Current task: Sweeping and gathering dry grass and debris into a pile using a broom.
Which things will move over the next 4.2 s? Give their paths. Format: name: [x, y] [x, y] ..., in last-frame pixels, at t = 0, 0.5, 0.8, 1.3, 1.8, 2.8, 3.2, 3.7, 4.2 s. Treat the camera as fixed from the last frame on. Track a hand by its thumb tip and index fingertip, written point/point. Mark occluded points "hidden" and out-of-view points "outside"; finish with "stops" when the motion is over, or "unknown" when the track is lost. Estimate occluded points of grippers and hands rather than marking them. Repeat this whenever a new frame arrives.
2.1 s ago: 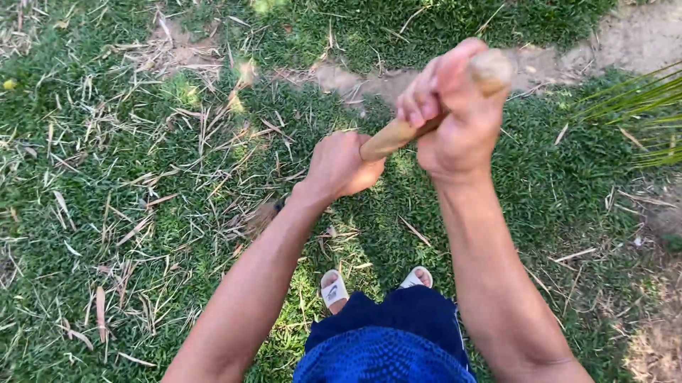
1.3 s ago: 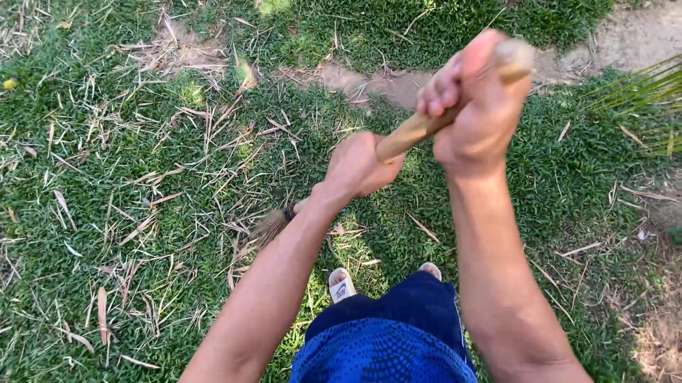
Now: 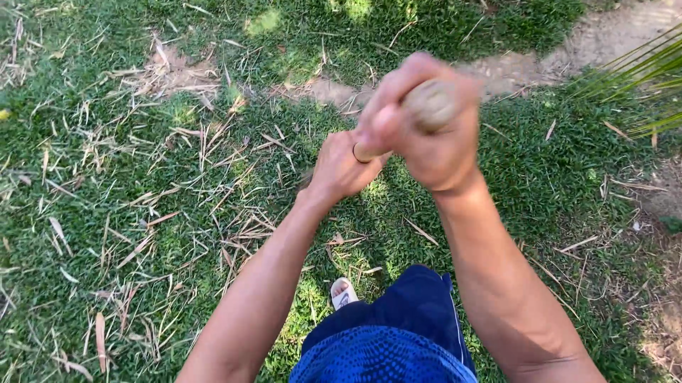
wooden-handled straw broom: [362, 152] [386, 194] [475, 208] [486, 268] [520, 348] outside outside outside outside
pile of dry leaves and grass: [245, 229] [285, 254] [332, 371] [332, 371] [332, 371] outside outside outside outside
left hand: [387, 155]/[382, 148] [387, 205]/[373, 196] [470, 206]/[449, 196] [470, 248]/[465, 230] [501, 301]/[476, 289] [243, 342]/[237, 335] outside/[184, 381] outside outside
right hand: [374, 121]/[383, 115] [475, 122]/[460, 140] [603, 175]/[568, 177] [530, 292]/[531, 276] outside outside outside outside outside

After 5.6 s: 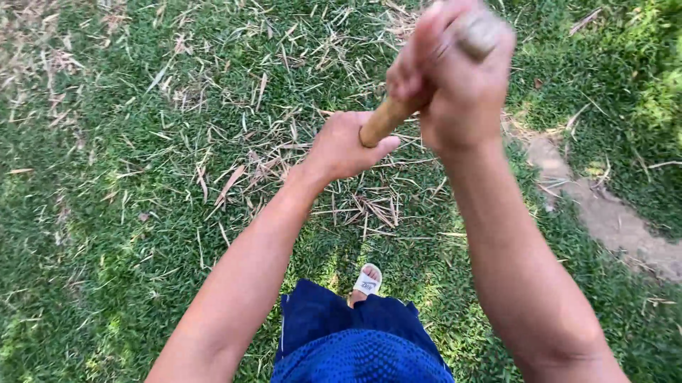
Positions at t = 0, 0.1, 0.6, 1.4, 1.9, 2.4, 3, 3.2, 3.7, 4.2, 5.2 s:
wooden-handled straw broom: [373, 132] [398, 132] [348, 127] [286, 103] [320, 89] [411, 151] [444, 180] [461, 174] [433, 178] [635, 168] outside
pile of dry leaves and grass: [357, 204] [357, 204] [339, 171] [285, 145] [221, 95] [221, 95] [221, 95] [221, 95] [264, 103] [312, 145] [312, 145]
left hand: [397, 145]/[381, 136] [424, 147]/[417, 138] [368, 141]/[355, 140] [312, 116]/[309, 119] [349, 113]/[356, 92] [447, 199]/[460, 187] [469, 217]/[481, 200] [470, 207]/[487, 184] [433, 196]/[439, 190] [627, 210]/[638, 191] outside
right hand: [429, 17]/[427, 39] outside/[471, 17] [335, 84]/[351, 90] [248, 57]/[271, 62] [386, 23]/[392, 47] [377, 101]/[395, 120] [559, 161]/[547, 185] [419, 120]/[443, 136] [496, 170]/[493, 190] outside outside

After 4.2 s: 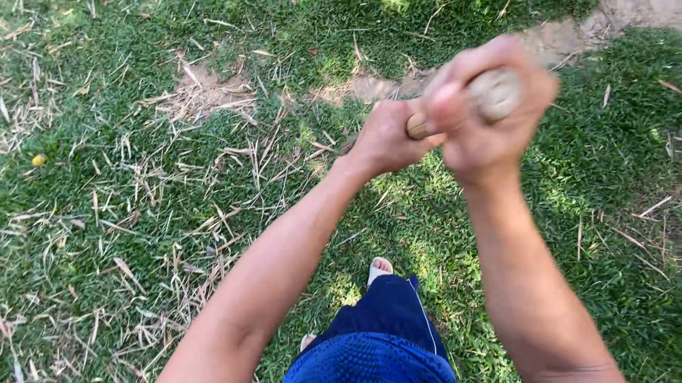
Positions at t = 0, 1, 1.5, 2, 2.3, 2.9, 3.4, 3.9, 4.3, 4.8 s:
wooden-handled straw broom: [417, 127] [382, 24] [327, 23] outside outside outside outside outside outside outside
left hand: [443, 135]/[434, 115] [408, 38]/[402, 26] [344, 41]/[337, 37] outside [353, 13]/[340, 8] outside outside outside outside outside
right hand: [440, 87]/[450, 84] outside outside unknown

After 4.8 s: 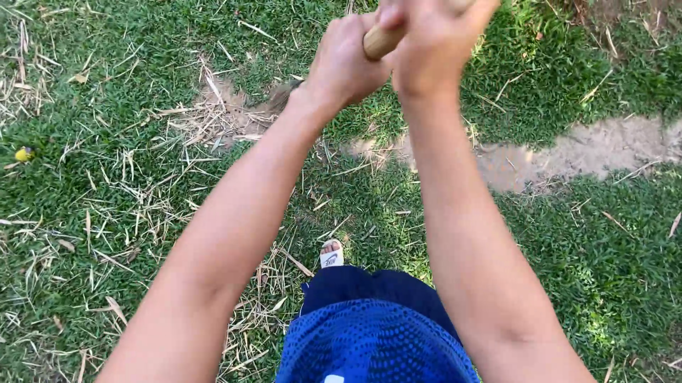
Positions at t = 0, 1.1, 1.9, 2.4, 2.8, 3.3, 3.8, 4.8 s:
wooden-handled straw broom: [376, 44] [412, 108] [461, 97] [456, 41] [341, 94] [280, 77] [242, 186] outside
left hand: [390, 51]/[380, 48] [418, 128]/[406, 115] [463, 116]/[460, 109] [462, 59]/[456, 60] [354, 117]/[341, 110] [312, 80]/[305, 77] [279, 176]/[263, 174] outside

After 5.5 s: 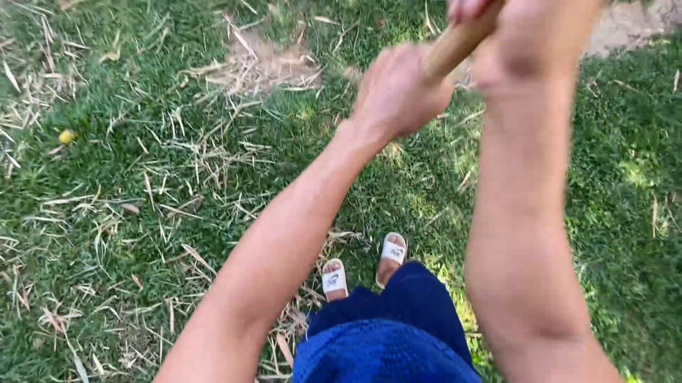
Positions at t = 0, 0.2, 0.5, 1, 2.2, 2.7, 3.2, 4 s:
wooden-handled straw broom: [435, 66] [452, 76] [362, 171] [347, 119] [296, 268] outside outside outside
pile of dry leaves and grass: [293, 314] [293, 314] [293, 314] [293, 314] [293, 314] outside [296, 273] [296, 273]
left hand: [437, 80]/[433, 80] [459, 76]/[448, 71] [374, 166]/[371, 163] [359, 115]/[353, 116] [319, 247]/[308, 239] [309, 343]/[311, 332] outside outside
right hand: outside outside [371, 104]/[380, 132] [404, 36]/[394, 67] [274, 272]/[292, 281] outside outside outside

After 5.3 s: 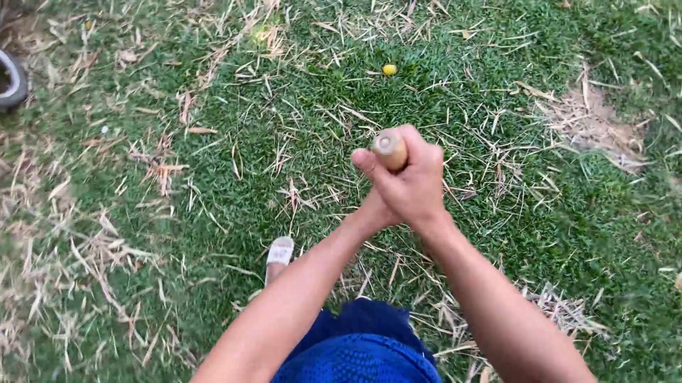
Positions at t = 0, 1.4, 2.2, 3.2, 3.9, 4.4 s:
wooden-handled straw broom: [392, 162] [304, 119] [223, 313] [162, 305] [76, 316] [142, 283]
left hand: [435, 183]/[426, 165] [318, 150]/[335, 143] [259, 314]/[272, 322] [185, 317]/[204, 319] [89, 328]/[123, 328] [168, 287]/[186, 293]
right hand: [355, 157]/[377, 147] [344, 117]/[345, 124] outside outside outside [8, 317]/[5, 329]

